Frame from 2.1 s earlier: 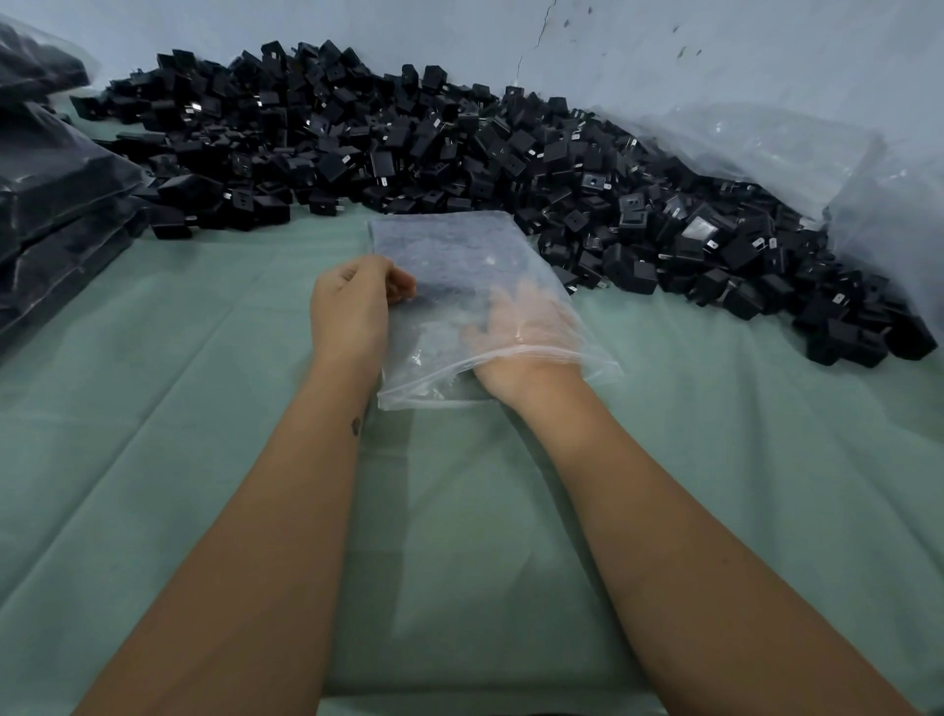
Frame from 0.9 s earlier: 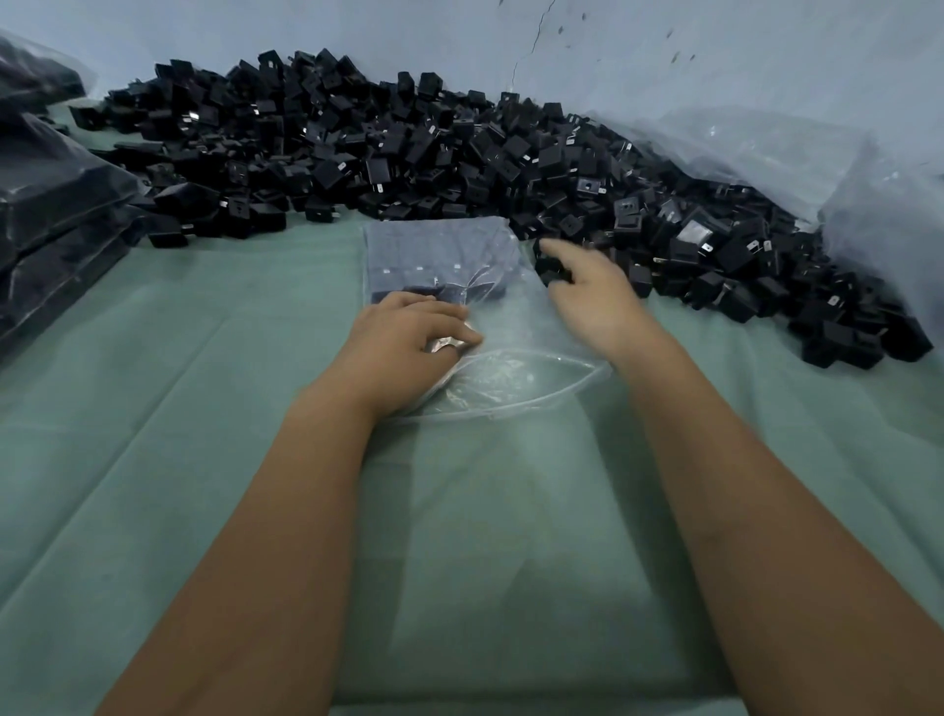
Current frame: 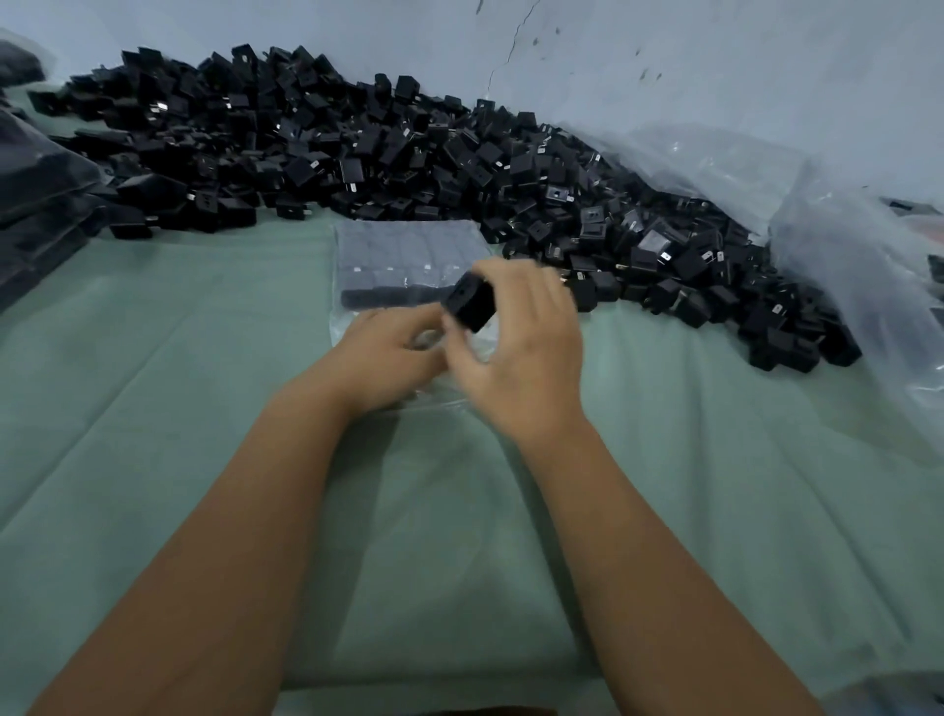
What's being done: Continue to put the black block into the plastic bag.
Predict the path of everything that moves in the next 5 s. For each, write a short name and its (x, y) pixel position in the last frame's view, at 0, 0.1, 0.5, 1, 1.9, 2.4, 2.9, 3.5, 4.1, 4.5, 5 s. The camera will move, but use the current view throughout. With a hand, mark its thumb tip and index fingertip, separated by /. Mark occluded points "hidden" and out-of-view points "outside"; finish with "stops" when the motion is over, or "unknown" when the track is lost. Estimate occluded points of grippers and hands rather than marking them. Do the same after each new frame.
clear plastic zip bag: (413, 295) (414, 291) (423, 290) (432, 305) stops
black charger block: (469, 301) (436, 340) (428, 322) (444, 326) (473, 333) (484, 315) (492, 309) (489, 301) (483, 290) stops
left hand: (461, 348)/(474, 340) (432, 342)/(445, 336) (434, 295)/(444, 293) (447, 287)/(461, 289) (357, 279)/(375, 273) (367, 296)/(377, 281) (366, 300)/(381, 286) (349, 322)/(384, 290) (345, 322)/(383, 294) stops
right hand: (458, 311)/(475, 276) (422, 340)/(440, 312) (438, 359)/(426, 330) (435, 347)/(444, 360) (422, 353)/(451, 357) (451, 343)/(483, 378) (441, 333)/(464, 369) (452, 329)/(446, 338) (456, 319)/(452, 345) (440, 329)/(463, 319) (446, 346)/(450, 365)

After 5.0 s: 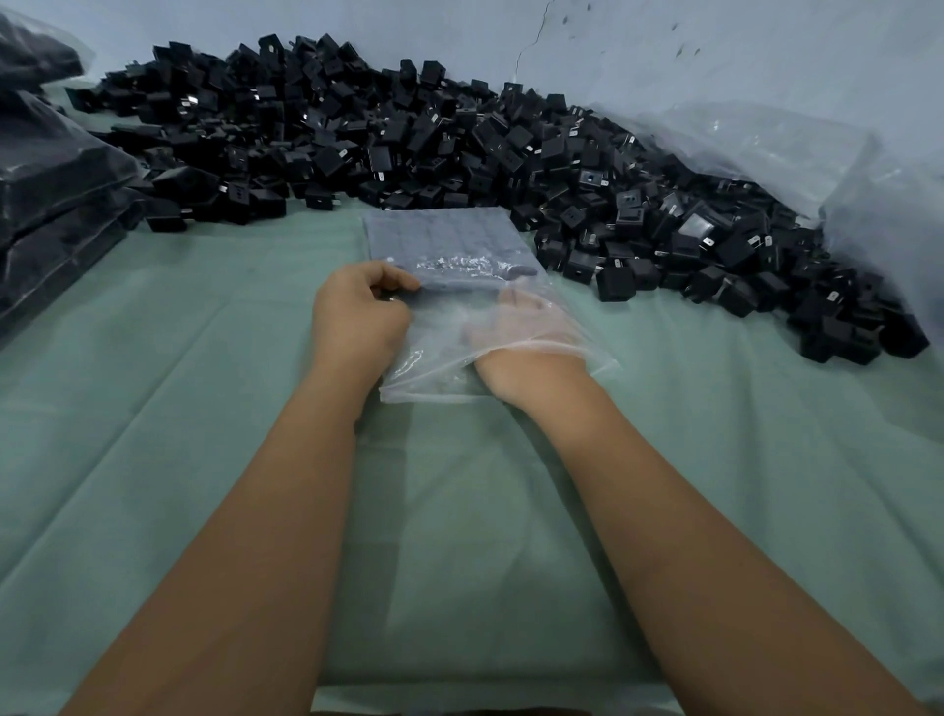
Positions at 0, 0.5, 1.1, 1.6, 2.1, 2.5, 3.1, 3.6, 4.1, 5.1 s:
clear plastic zip bag: (465, 301) (461, 300) (450, 290) (458, 289) (440, 280) (451, 282) (453, 287) (456, 293) stops
black charger block: (615, 282) (615, 282) (615, 282) (600, 295) (456, 281) (446, 348) (450, 337) (404, 316) (385, 309) (384, 298)
left hand: (378, 316)/(418, 289) (460, 322)/(468, 328) (415, 313)/(429, 282) (429, 317)/(440, 301) (462, 333)/(463, 344) (438, 289)/(438, 284) (342, 277)/(339, 258) (344, 302)/(351, 277) (361, 278)/(353, 273) (385, 310)/(388, 254)
right hand: (478, 337)/(483, 356) (500, 233)/(499, 259) (470, 321)/(483, 287) (583, 300)/(582, 284) (452, 287)/(467, 244) (446, 362)/(438, 327) (476, 352)/(471, 352) (438, 365)/(455, 387) (370, 335)/(373, 336) (694, 267)/(713, 265)

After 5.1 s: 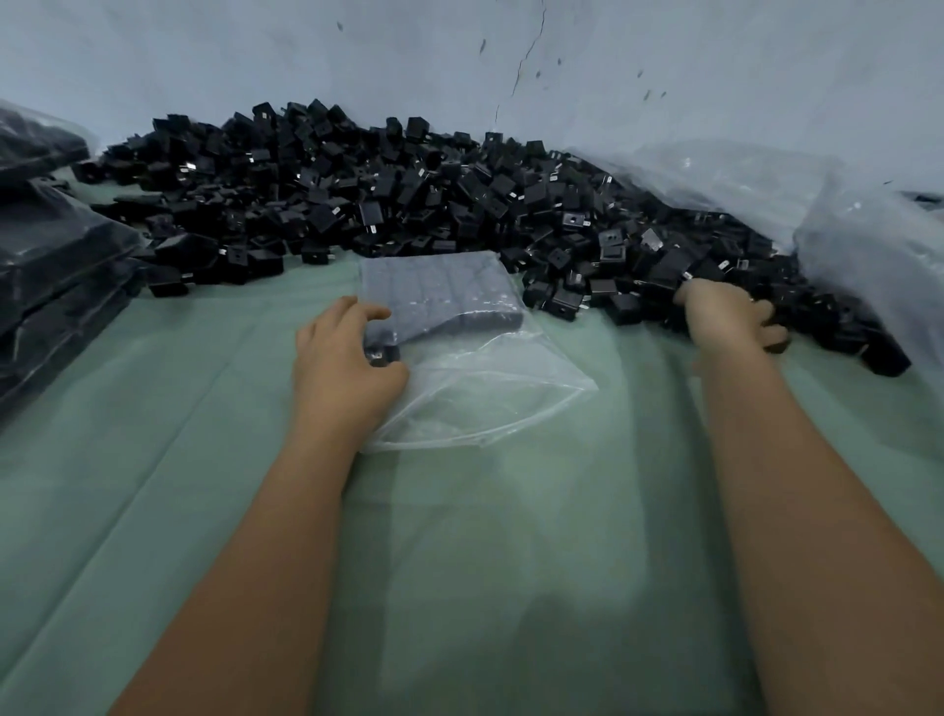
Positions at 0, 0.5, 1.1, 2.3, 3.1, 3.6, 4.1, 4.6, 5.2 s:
clear plastic zip bag: (454, 344) (455, 345) (439, 329) (449, 340) (454, 340) (460, 346) (462, 349) (456, 345) (450, 331)
black charger block: hidden (621, 324) (452, 339) (423, 355) (414, 357) (418, 350) hidden hidden hidden
black charger block: hidden hidden (622, 327) (622, 327) (622, 327) (622, 327) (595, 337) (580, 295) (451, 405)
left hand: (383, 362)/(384, 308) (385, 358)/(394, 325) (442, 365)/(447, 373) (332, 314)/(365, 317) (399, 335)/(425, 327) (414, 368)/(439, 357) (481, 396)/(467, 345) (458, 369)/(471, 377) (450, 356)/(466, 344)
right hand: (678, 301)/(696, 297) (612, 340)/(615, 317) (435, 351)/(437, 328) (442, 396)/(443, 398) (408, 398)/(434, 425) (602, 314)/(624, 265) (598, 352)/(595, 301) (572, 316)/(571, 278) (442, 402)/(443, 363)

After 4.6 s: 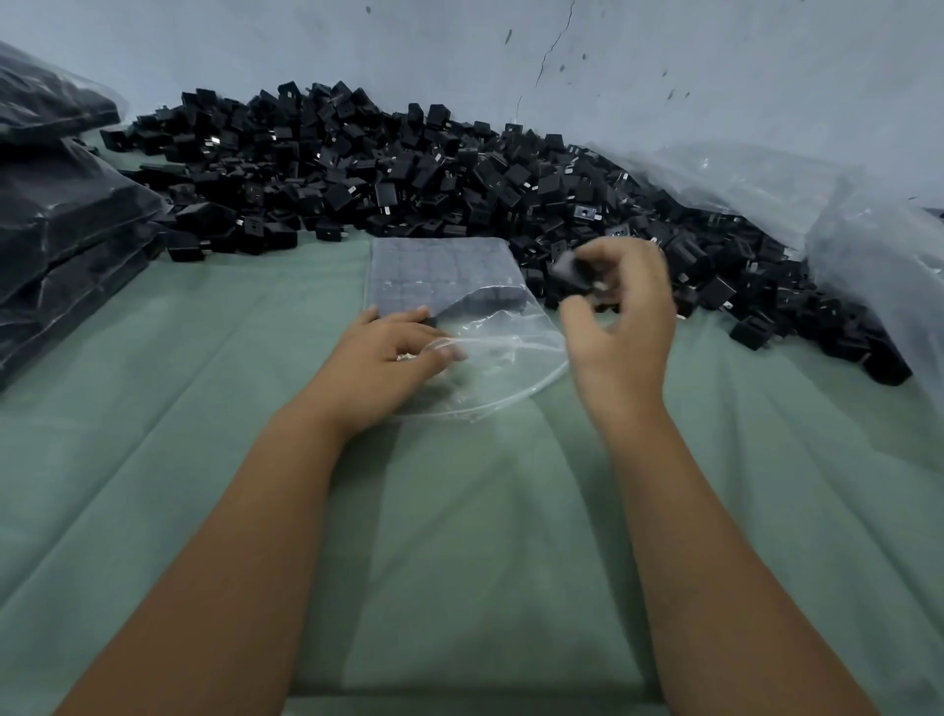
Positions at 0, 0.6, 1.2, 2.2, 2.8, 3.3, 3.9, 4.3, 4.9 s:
black charger block: (575, 272) (447, 377) (455, 357) (442, 331) (447, 327) (451, 325) hidden hidden hidden
black charger block: (659, 313) (659, 313) (659, 313) (659, 313) (659, 313) (659, 313) (643, 314) (625, 325) (474, 345)
left hand: (457, 345)/(470, 355) (450, 330)/(467, 321) (341, 264)/(397, 276) (369, 283)/(403, 282) (429, 318)/(452, 299) (442, 369)/(456, 366) (461, 353)/(469, 357) (478, 356)/(481, 342) (451, 359)/(458, 347)
right hand: (570, 297)/(571, 260) (439, 376)/(443, 339) (450, 353)/(471, 391) (441, 366)/(451, 386) (431, 373)/(437, 379) (518, 293)/(524, 325) (632, 320)/(629, 294) (620, 330)/(618, 300) (454, 345)/(474, 326)

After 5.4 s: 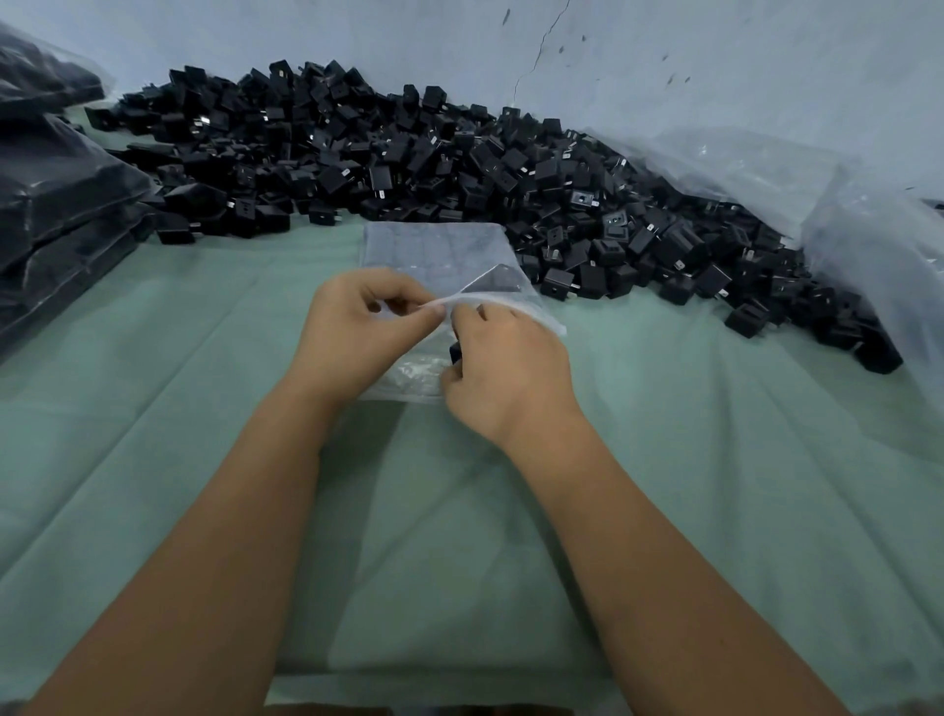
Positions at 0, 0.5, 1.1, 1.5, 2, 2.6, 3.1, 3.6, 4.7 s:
black charger block: (457, 351) (465, 333) (472, 329) (475, 312) (476, 311) (478, 310) (478, 310) (478, 310) hidden
black charger block: (556, 282) (556, 282) (556, 282) (556, 282) (556, 282) (556, 282) (556, 281) (555, 281) (481, 367)
left hand: (440, 309)/(438, 318) (356, 246)/(407, 272) (366, 259)/(405, 277) (373, 264)/(409, 283) (440, 323)/(460, 319) (424, 363)/(482, 318) (479, 387)/(492, 353) (471, 366)/(484, 343) (449, 308)/(469, 325)
right hand: (450, 349)/(452, 316) (477, 343)/(480, 349) (468, 336)/(480, 352) (465, 342)/(490, 375) (444, 338)/(455, 347) (592, 290)/(587, 257) (551, 313)/(533, 282) (543, 309)/(534, 280) (474, 363)/(476, 359)

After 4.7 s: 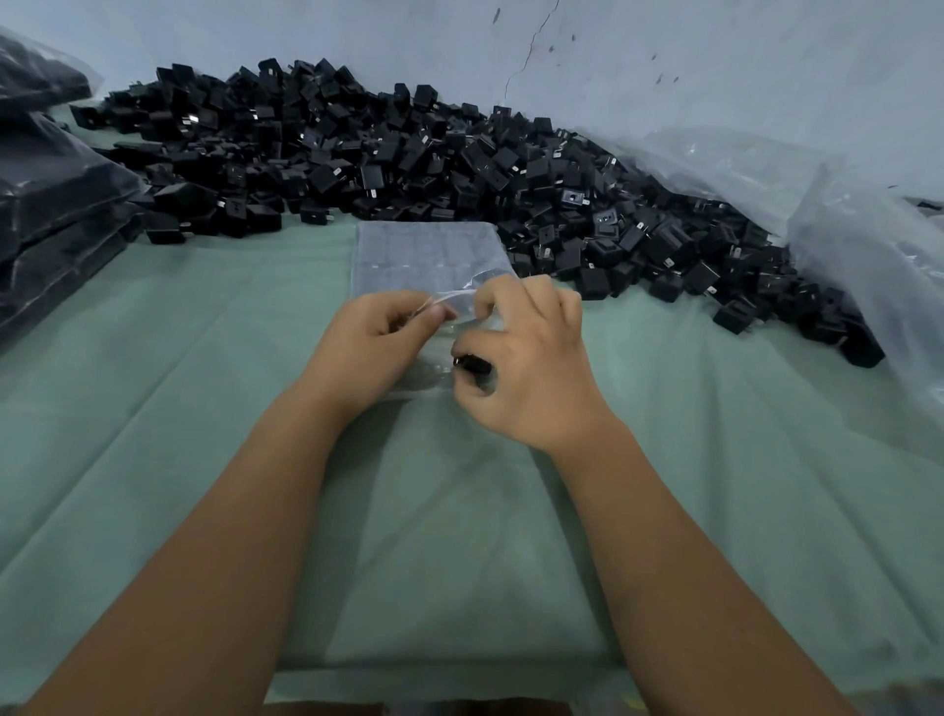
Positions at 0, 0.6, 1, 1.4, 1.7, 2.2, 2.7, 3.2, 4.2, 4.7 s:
black charger block: (474, 365) (481, 360) (507, 331) (509, 318) (505, 312) (501, 307) stops
black charger block: (594, 282) (594, 282) (594, 282) (594, 282) (594, 282) (594, 282) (594, 282) (585, 283) (567, 286) (579, 278)
left hand: (442, 306)/(462, 323) (453, 352)/(463, 348) (453, 360)/(462, 362) (452, 355)/(466, 344) (453, 357)/(464, 346) (459, 354)/(461, 348) (464, 341)/(457, 358) (425, 331)/(434, 338) (430, 341)/(443, 344) (459, 323)/(453, 341)
right hand: (467, 361)/(469, 357) (471, 357)/(491, 340) (531, 340)/(533, 314) (518, 332)/(523, 309) (539, 330)/(528, 313) (514, 314)/(526, 321) (489, 316)/(476, 317) (534, 289)/(521, 276) (566, 299)/(571, 250) (571, 282)/(590, 255)

